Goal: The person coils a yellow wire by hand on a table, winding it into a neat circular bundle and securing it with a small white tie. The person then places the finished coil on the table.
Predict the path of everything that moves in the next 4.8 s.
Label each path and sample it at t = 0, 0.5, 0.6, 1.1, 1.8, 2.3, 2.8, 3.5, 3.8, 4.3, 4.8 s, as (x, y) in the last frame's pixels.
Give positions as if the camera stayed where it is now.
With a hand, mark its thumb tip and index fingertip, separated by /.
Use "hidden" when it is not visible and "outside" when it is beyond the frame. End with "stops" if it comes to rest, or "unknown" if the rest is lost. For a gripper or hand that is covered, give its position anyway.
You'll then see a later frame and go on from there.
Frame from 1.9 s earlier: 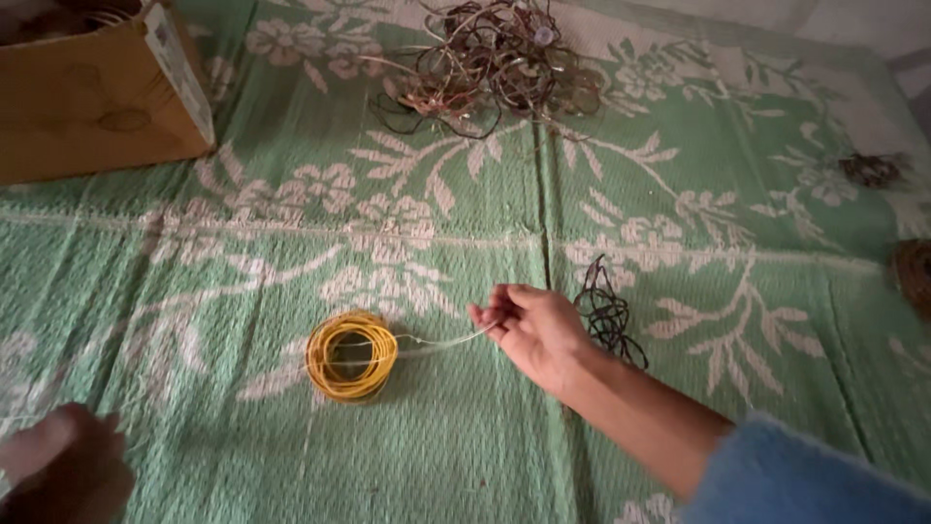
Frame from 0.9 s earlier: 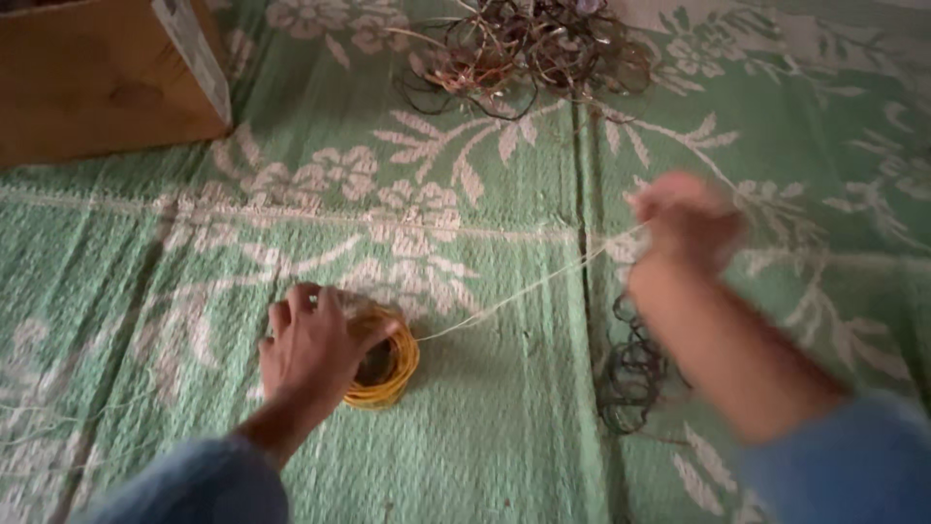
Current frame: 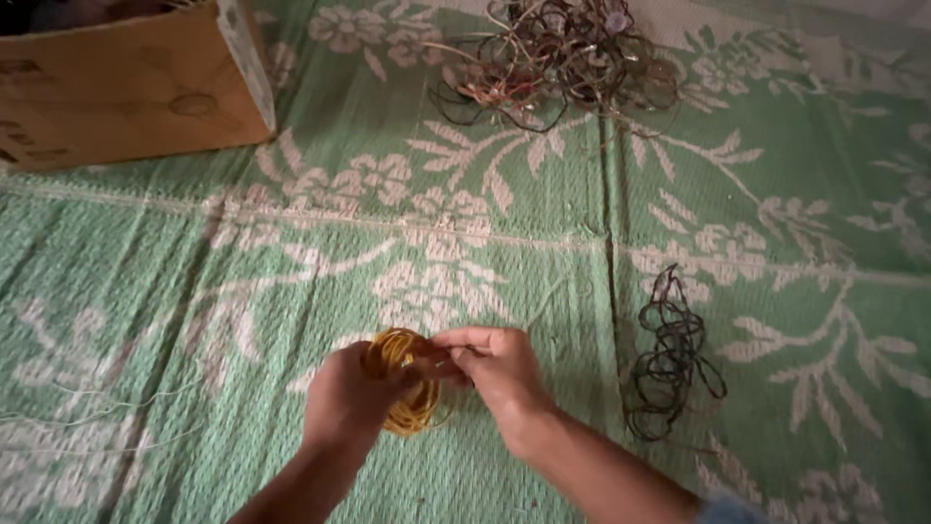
yellow wire coil: (403, 380) (368, 367) (378, 373) (463, 397) (466, 402) (431, 401) (419, 412) (483, 422) (464, 421) (448, 437) (460, 457)
thin white tie string: (487, 338) (432, 339) (434, 340) (473, 353) (481, 373) (454, 426) (556, 389) (470, 376) (465, 386) (449, 390) (433, 395)
left hand: (421, 369)/(396, 368) (342, 333)/(353, 364) (351, 338)/(367, 363) (449, 354)/(467, 371) (441, 372)/(462, 394) (426, 387)/(405, 423) (374, 365)/(404, 387) (447, 401)/(470, 405) (429, 401)/(451, 413) (435, 420)/(427, 445) (456, 439)/(451, 428)
right hand: (453, 351)/(431, 343) (460, 323)/(450, 328) (456, 321)/(446, 328) (468, 354)/(463, 363) (464, 387)/(461, 376) (475, 445)/(478, 456) (587, 305)/(556, 318) (491, 393)/(486, 411) (464, 413)/(471, 431) (471, 416)/(470, 432) (476, 405)/(469, 430)

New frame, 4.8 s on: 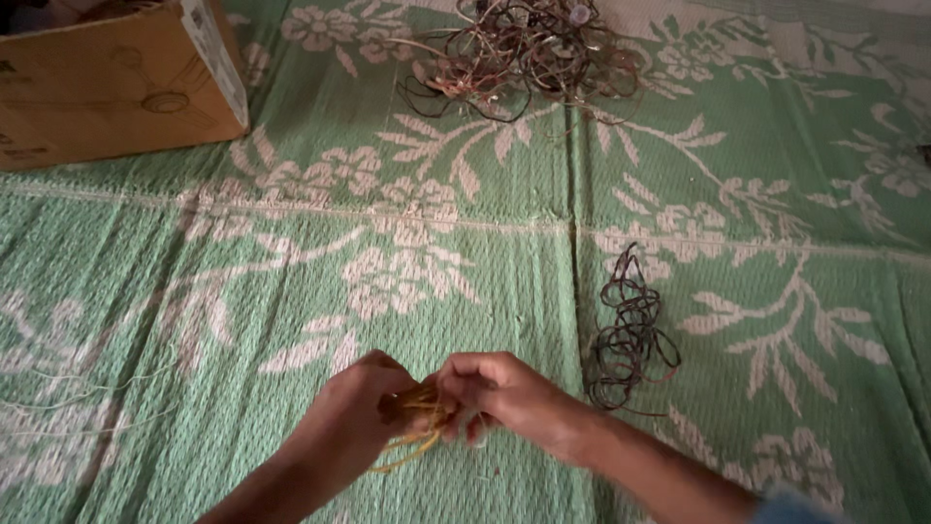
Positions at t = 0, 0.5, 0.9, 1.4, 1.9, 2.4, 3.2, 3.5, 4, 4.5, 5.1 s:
yellow wire coil: (413, 419) (385, 428) (380, 427) (385, 427) (384, 419) (386, 433) (352, 485) (359, 497) (392, 443) (387, 460) (396, 416)
thin white tie string: (404, 375) (389, 380) (368, 372) (358, 394) (369, 377) (374, 399) hidden hidden (386, 381) (381, 393) hidden
left hand: (426, 416)/(422, 406) (355, 369)/(365, 367) (342, 373)/(331, 361) (329, 386)/(314, 388) (331, 361)/(342, 368) (356, 416)/(328, 423) (367, 376)/(354, 388) (355, 392)/(344, 406) (377, 333)/(375, 371) (377, 344)/(371, 387) (355, 340)/(353, 362)
right hand: (443, 382)/(437, 407) (416, 396)/(416, 416) (400, 404)/(406, 418) (407, 399)/(407, 412) (402, 382)/(407, 402) (402, 393)/(407, 415) (408, 444)/(393, 450) (411, 413)/(409, 447) (424, 370)/(408, 377) (400, 448)/(387, 450) (382, 440)/(378, 416)

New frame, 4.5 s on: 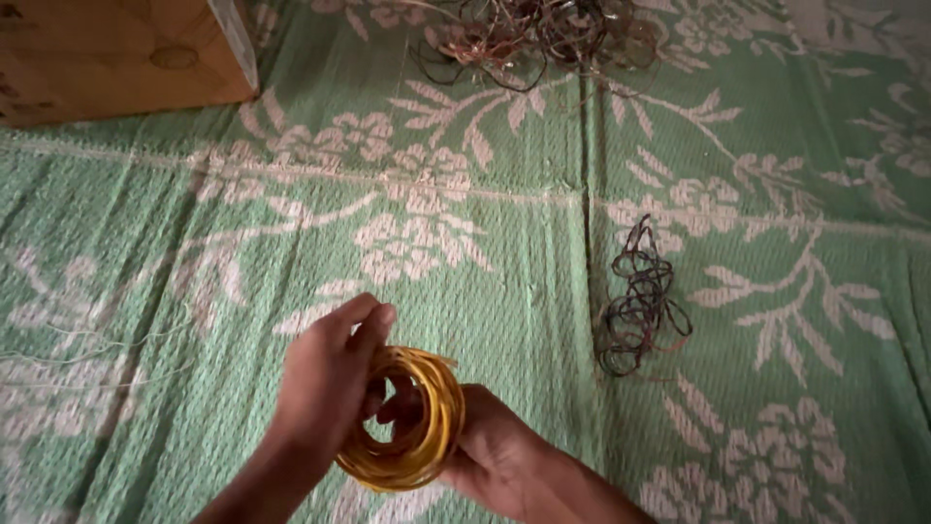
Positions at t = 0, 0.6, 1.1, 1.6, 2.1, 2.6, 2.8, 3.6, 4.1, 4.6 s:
yellow wire coil: (399, 418) (407, 376) (409, 387) (361, 411) (419, 414) (415, 432) (410, 426) (416, 333) (404, 380) (421, 422)
thin white tie string: (393, 354) hidden hidden (394, 387) (407, 353) (404, 371) (403, 384) (412, 306) (420, 336) (427, 363)
left hand: (389, 305)/(383, 348) (367, 301)/(364, 323) (373, 313)/(366, 341) (331, 315)/(330, 345) (387, 317)/(390, 355) (386, 324)/(395, 360) (381, 319)/(388, 357) (361, 259)/(360, 301) (364, 306)/(368, 341) (418, 367)/(398, 366)
right hand: (410, 407)/(397, 410) (393, 400)/(388, 377) (400, 418)/(373, 426) (420, 390)/(418, 422) (442, 366)/(430, 380) (409, 438)/(403, 432) (466, 375)/(452, 373) (400, 355)/(388, 366) (429, 403)/(407, 404) (437, 353)/(431, 373)

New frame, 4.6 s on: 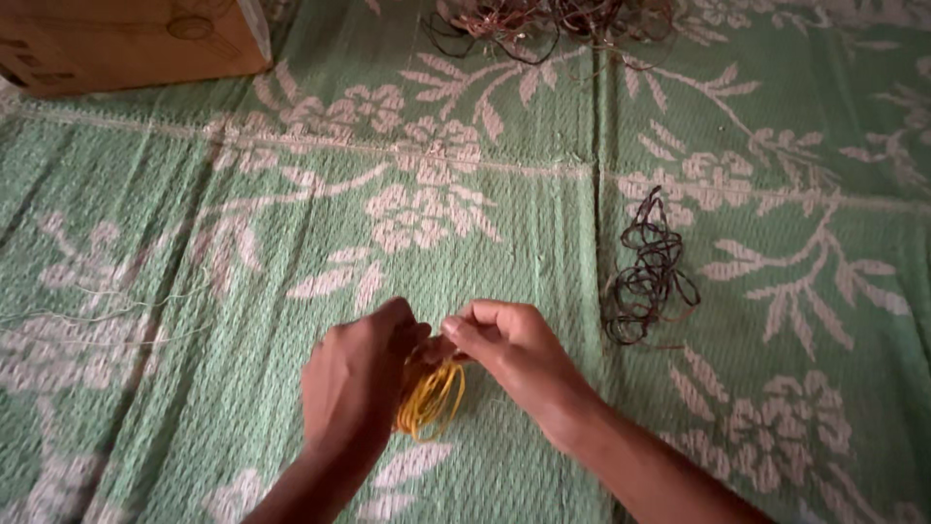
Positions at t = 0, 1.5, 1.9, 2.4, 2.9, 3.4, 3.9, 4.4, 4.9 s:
yellow wire coil: (428, 393) (424, 392) (428, 389) (427, 387) (429, 379) (444, 383) (449, 393) (446, 386) (436, 367)
thin white tie string: (435, 336) (458, 322) (444, 326) (439, 341) (435, 333) (430, 324) (426, 348) (428, 349) (430, 354)
left hand: (426, 340)/(406, 339) (435, 352)/(428, 306) (440, 358)/(445, 331) (435, 353)/(429, 338) (414, 334)/(427, 329) (418, 331)/(420, 330) (411, 346)/(433, 350) (414, 338)/(426, 369) (392, 344)/(393, 357)
right hand: (445, 326)/(438, 346) (451, 330)/(443, 326) (447, 324)/(440, 331) (450, 347)/(444, 353) (457, 320)/(432, 312) (437, 326)/(438, 321) (437, 339)/(435, 336) (461, 335)/(451, 340) (490, 364)/(464, 361)

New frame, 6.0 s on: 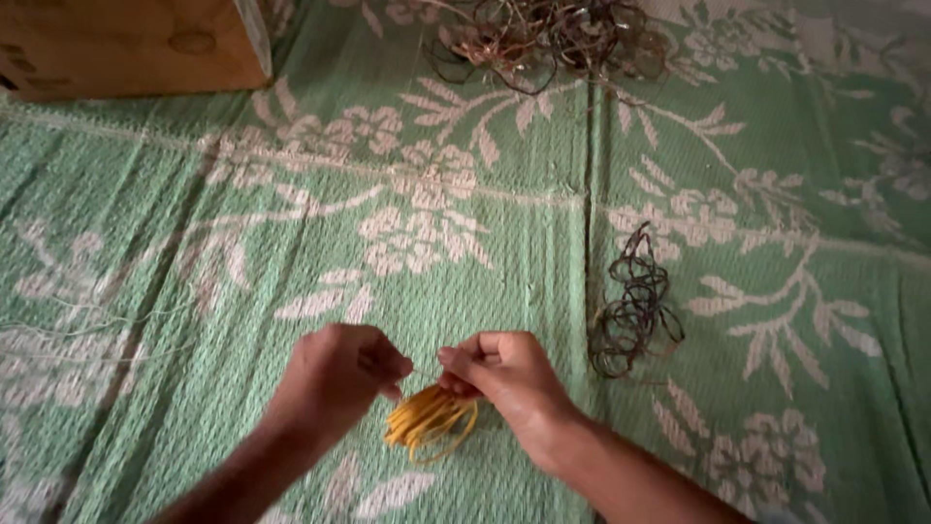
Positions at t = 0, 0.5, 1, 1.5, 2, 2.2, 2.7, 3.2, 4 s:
thin white tie string: (425, 374) (444, 366) (463, 358) (459, 370) (427, 378) (438, 381) (445, 361) (439, 362) hidden
left hand: (408, 368)/(405, 371) (433, 359)/(425, 362) (428, 398)/(434, 387) (437, 387)/(434, 386) (411, 374)/(412, 364) (414, 364)/(420, 363) (439, 366)/(427, 366) (423, 381)/(430, 394) (433, 396)/(428, 384)
right hand: (446, 357)/(444, 374) (434, 384)/(439, 379) (447, 372)/(441, 370) (461, 364)/(454, 374) (435, 367)/(433, 375) (445, 364)/(441, 369) (451, 343)/(446, 349) (438, 351)/(436, 357) (455, 386)/(453, 392)

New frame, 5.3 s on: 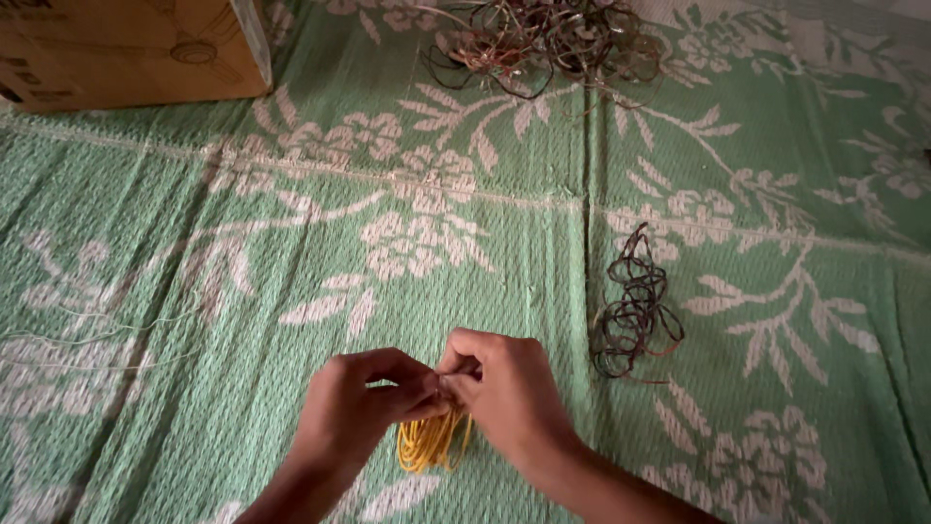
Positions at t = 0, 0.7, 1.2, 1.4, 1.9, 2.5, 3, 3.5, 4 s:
yellow wire coil: (433, 435) (421, 403) (413, 361) (389, 353) (403, 342) (580, 235) (821, 229) (818, 226) (889, 265)
thin white tie string: (441, 383) (415, 363) (420, 318) (394, 316) (412, 304) (582, 201) (838, 224) (835, 228) (903, 270)
left hand: (425, 381)/(429, 384) (385, 361)/(385, 367) (344, 330)/(350, 339) (309, 327)/(313, 356) (389, 327)/(359, 340) (568, 190)/(558, 228) (836, 207)/(796, 225) (784, 204)/(768, 229) (849, 238)/(834, 269)
right hand: (444, 377)/(448, 370) (463, 358)/(460, 368) (447, 340)/(458, 335) (467, 341)/(480, 341) (427, 316)/(450, 333) (624, 189)/(594, 223) (840, 239)/(825, 246) (853, 236)/(828, 251) outside/(905, 290)

